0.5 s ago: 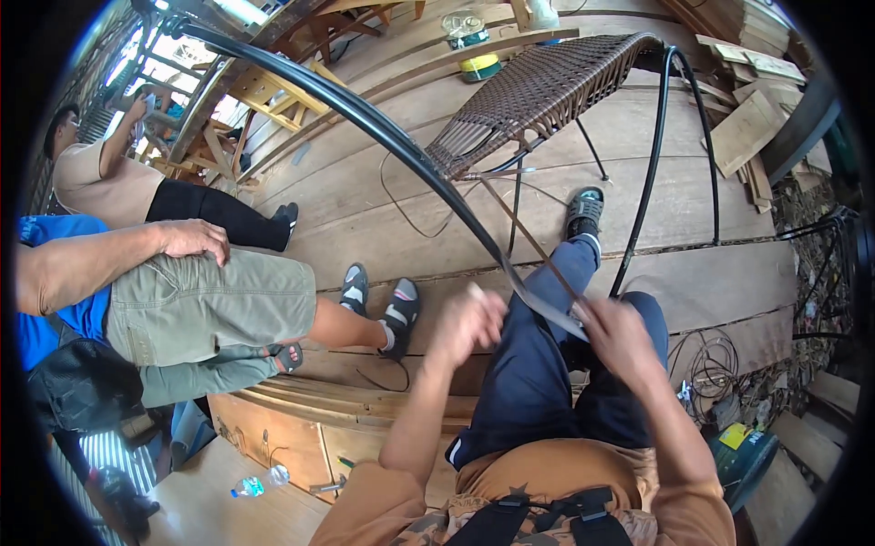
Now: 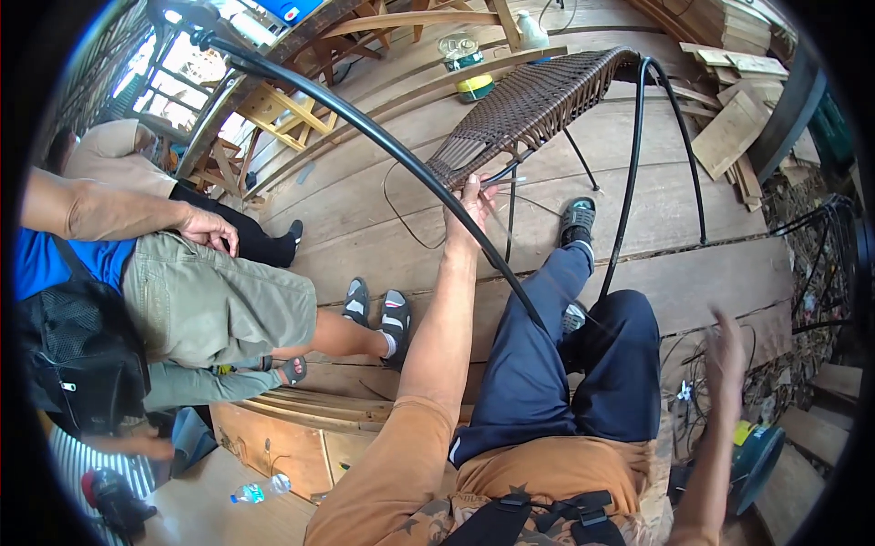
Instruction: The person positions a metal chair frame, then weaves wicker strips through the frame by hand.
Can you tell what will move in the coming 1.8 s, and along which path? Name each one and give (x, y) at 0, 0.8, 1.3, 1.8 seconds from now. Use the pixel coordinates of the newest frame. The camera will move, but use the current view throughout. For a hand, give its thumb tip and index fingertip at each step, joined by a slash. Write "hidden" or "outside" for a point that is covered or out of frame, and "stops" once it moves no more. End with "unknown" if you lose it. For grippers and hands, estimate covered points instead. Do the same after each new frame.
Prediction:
long brown wicker strip: (495, 213) (495, 190) (496, 181) (502, 249)
left hand: (473, 178)/(479, 178) (492, 178)/(496, 179) (483, 172)/(492, 173) (491, 298)/(494, 309)
right hand: (702, 338)/(709, 317) (496, 169)/(487, 170) (511, 168)/(520, 165) (495, 207)/(488, 214)

